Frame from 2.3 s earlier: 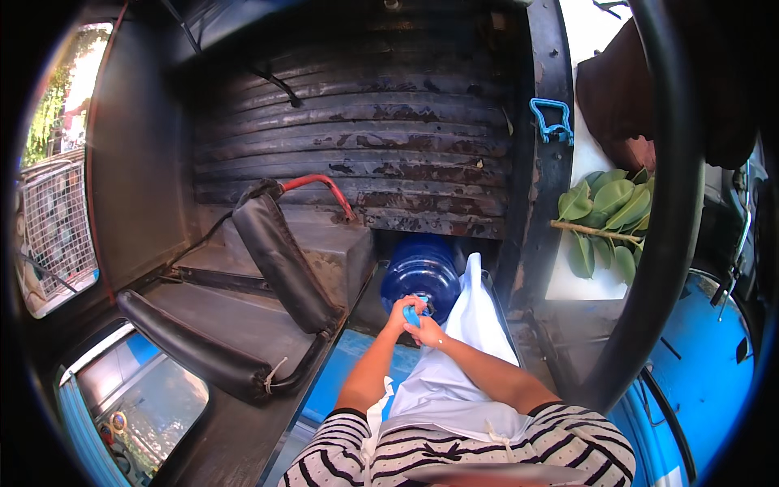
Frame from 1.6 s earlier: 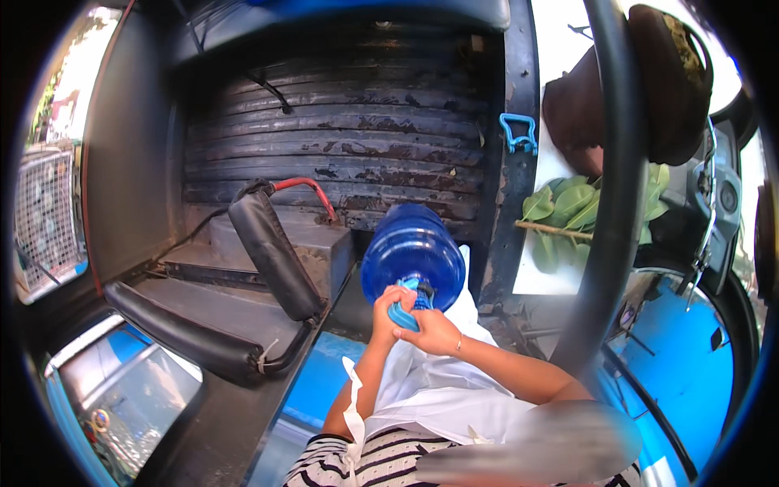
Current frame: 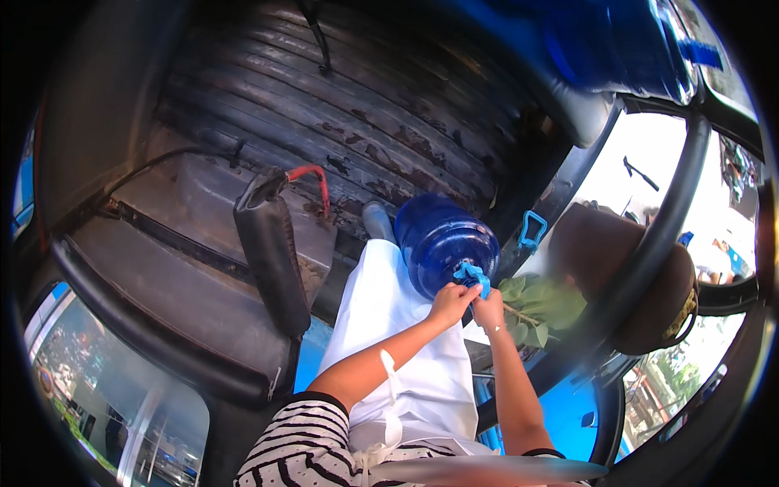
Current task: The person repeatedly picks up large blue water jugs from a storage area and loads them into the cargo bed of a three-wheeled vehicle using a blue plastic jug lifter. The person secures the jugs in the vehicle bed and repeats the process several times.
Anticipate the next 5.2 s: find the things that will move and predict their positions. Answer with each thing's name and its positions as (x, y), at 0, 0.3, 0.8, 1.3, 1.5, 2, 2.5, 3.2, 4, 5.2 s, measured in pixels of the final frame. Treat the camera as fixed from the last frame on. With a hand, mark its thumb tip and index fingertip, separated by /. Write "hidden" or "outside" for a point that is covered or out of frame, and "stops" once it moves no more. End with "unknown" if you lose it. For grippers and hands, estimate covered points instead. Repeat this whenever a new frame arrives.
large blue water jug: (446, 243) (444, 232) (368, 146) (317, 82) (308, 75) (298, 68) (282, 60) hidden hidden hidden
blue plastic jug lifter: (472, 279) (455, 259) (400, 162) (353, 95) (339, 90) (342, 88) (311, 74) hidden hidden hidden
black rubber strap: (316, 30) (316, 30) (316, 30) (316, 30) (316, 30) (316, 30) (316, 30) (316, 30) outside hidden
left hand: (477, 291)/(466, 300) (472, 271)/(469, 271) (427, 187)/(414, 171) (362, 97)/(351, 90) (351, 83)/(343, 78) (313, 89)/(324, 87) (300, 48)/(312, 59) unknown
right hand: (469, 291)/(469, 299) (451, 280)/(452, 274) (396, 193)/(397, 199) (356, 115)/(357, 123) (346, 106)/(350, 113) (334, 105)/(338, 110) (300, 97)/(308, 103) unknown

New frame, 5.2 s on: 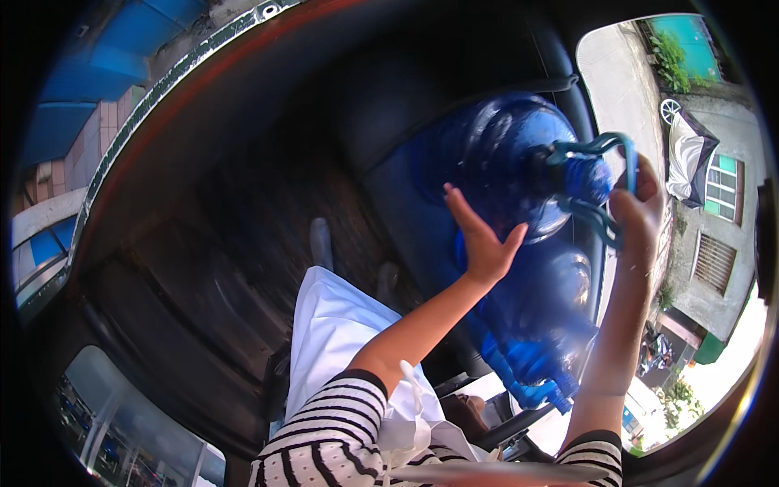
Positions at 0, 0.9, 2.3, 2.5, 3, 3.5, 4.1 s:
large blue water jug: (505, 164) (513, 190) (514, 170) (507, 179) (513, 177) (493, 147) (418, 86)
blue plastic jug lifter: (590, 183) (594, 224) (578, 211) (536, 55) stops
left hand: (520, 226)/(453, 190) (548, 154)/(536, 112) (514, 219)/(517, 175) (460, 175)/(453, 147) (552, 138)/(547, 110) (451, 124)/(453, 77) (359, 158)/(345, 144)
right hand: (614, 190)/(617, 148) (608, 228)/(618, 204) (641, 216)/(636, 193) (598, 236)/(604, 215) (560, 181)/(615, 203) (456, 189)/(497, 153) (411, 165)/(373, 137)

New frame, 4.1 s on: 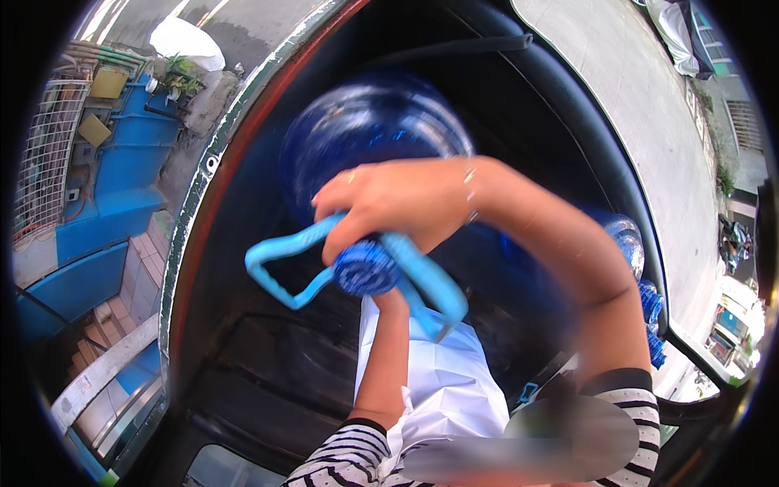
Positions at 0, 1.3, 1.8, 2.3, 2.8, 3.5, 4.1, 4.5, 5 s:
large blue water jug: (375, 152) (413, 97) (407, 78) (418, 90) (435, 94) (415, 80) (412, 91) (421, 100) (412, 94)
black rubber strap: (444, 49) hidden hidden (323, 141) hidden hidden hidden hidden hidden
left hand: (362, 240)/(348, 225) (345, 110)/(332, 79) (350, 112)/(322, 90) (323, 146)/(325, 136) (357, 239)/(360, 236) (327, 83)/(326, 71) (361, 68)/(344, 53) (380, 82)/(357, 62) (462, 57)/(474, 8)
right hand: (397, 250)/(347, 251) (457, 125)/(451, 59) (458, 72)/(437, 14) (484, 92)/(503, 71) (514, 71)/(518, 54) (527, 51)/(526, 38) (535, 59)/(536, 52) (519, 10)/(518, 4) (518, 80)/(521, 77)

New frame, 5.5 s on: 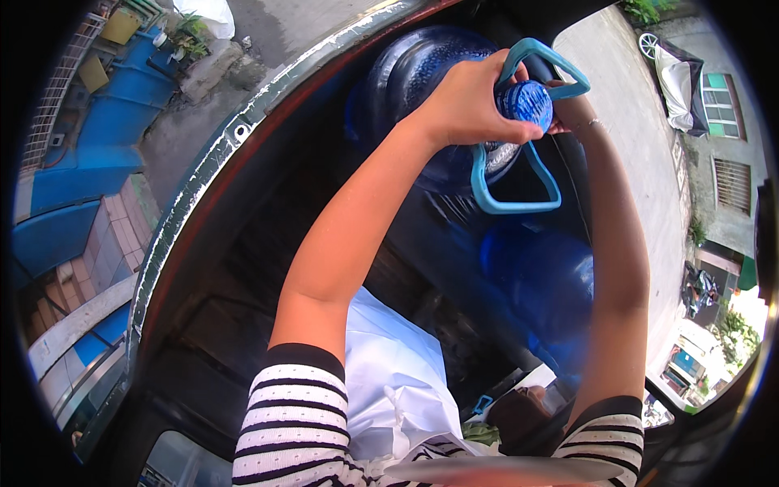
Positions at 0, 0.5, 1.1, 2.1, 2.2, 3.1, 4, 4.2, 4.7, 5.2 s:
large blue water jug: (432, 110) (443, 121) (450, 130) (455, 113) (456, 107) (441, 99) stops
large blue water jug: (542, 278) (542, 278) (542, 278) (542, 278) (542, 278) (542, 278) (542, 278) (542, 278) (542, 278) (546, 295)
black rubber strap: hidden (499, 25) (439, 52) (377, 109) (367, 107) (334, 119) (394, 248) (419, 244) (396, 224) (394, 206)
left hand: (533, 144)/(522, 81) (536, 206)/(540, 141) (551, 208)/(554, 155) (558, 168)/(552, 112) (551, 153)/(543, 98) (379, 213)/(357, 189) (428, 278)/(425, 263) (431, 268)/(423, 257) (438, 266)/(437, 262) (576, 275)/(575, 246)
right hand: (539, 88)/(535, 94) (484, 29)/(480, 21) (451, 75)/(458, 68) (331, 190)/(329, 182) (333, 189)/(329, 182) (332, 188)/(334, 180) (450, 337)/(452, 321) (474, 327)/(480, 313) (600, 349)/(622, 337) (588, 327)/(604, 328)

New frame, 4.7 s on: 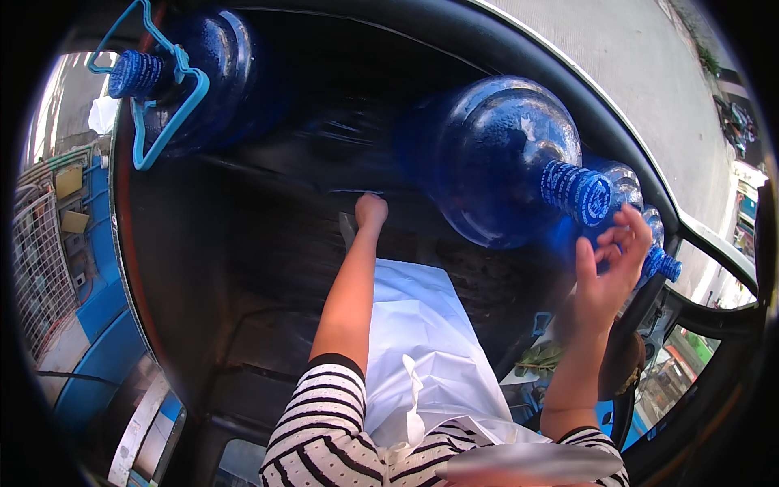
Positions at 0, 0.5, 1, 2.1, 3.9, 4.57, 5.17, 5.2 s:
large blue water jug: (502, 161) (487, 178) (433, 219) (360, 128) (358, 131) (309, 120) (345, 102) (345, 102)
black rubber strap: (310, 183) (280, 173) (280, 173) (280, 173) (280, 173) (346, 188) (342, 193) (342, 193)
left hand: (374, 200)/(377, 196) (470, 133)/(468, 93) (415, 233)/(444, 188) (314, 198)/(291, 184) (333, 185)/(346, 156) (328, 163)/(325, 162) (429, 294)/(427, 286) (428, 296)/(426, 288)
right hand: (575, 240)/(614, 207) (517, 210)/(555, 201) (409, 327)/(395, 325) (421, 122)/(386, 80) (309, 187)/(298, 128) (394, 55)/(321, 27) (460, 219)/(465, 204) (459, 219)/(464, 206)

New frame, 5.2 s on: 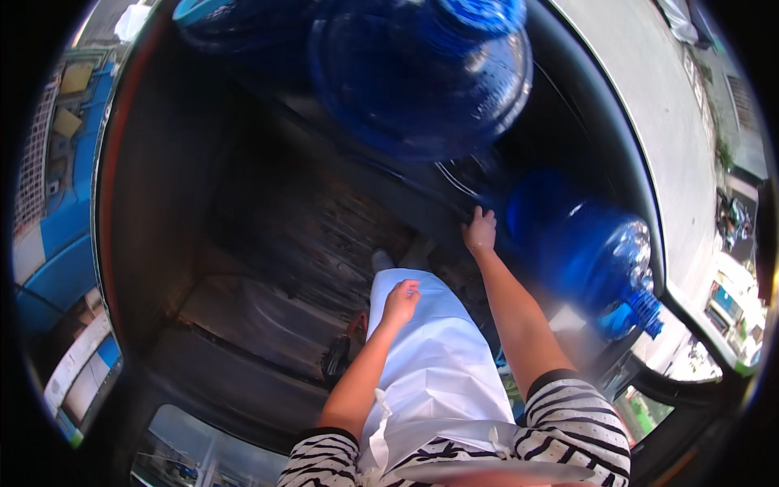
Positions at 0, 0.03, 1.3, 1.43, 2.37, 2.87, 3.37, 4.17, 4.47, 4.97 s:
blue plastic jug lifter: (201, 10) (201, 10) hidden hidden hidden outside (132, 95) (424, 354) (439, 378) (429, 385)
left hand: (417, 293)/(416, 285) (416, 295)/(415, 286) (347, 374)/(326, 379) (347, 377)/(328, 379) (349, 371)/(338, 372) (357, 378)/(340, 379) (362, 373)/(343, 375) (347, 368)/(326, 368) (352, 369)/(329, 371) (382, 383)/(374, 384)
right hand: (466, 226)/(475, 213) (465, 226)/(473, 214) (476, 306)/(477, 296) (461, 314)/(460, 305) (311, 118)/(328, 43) unknown

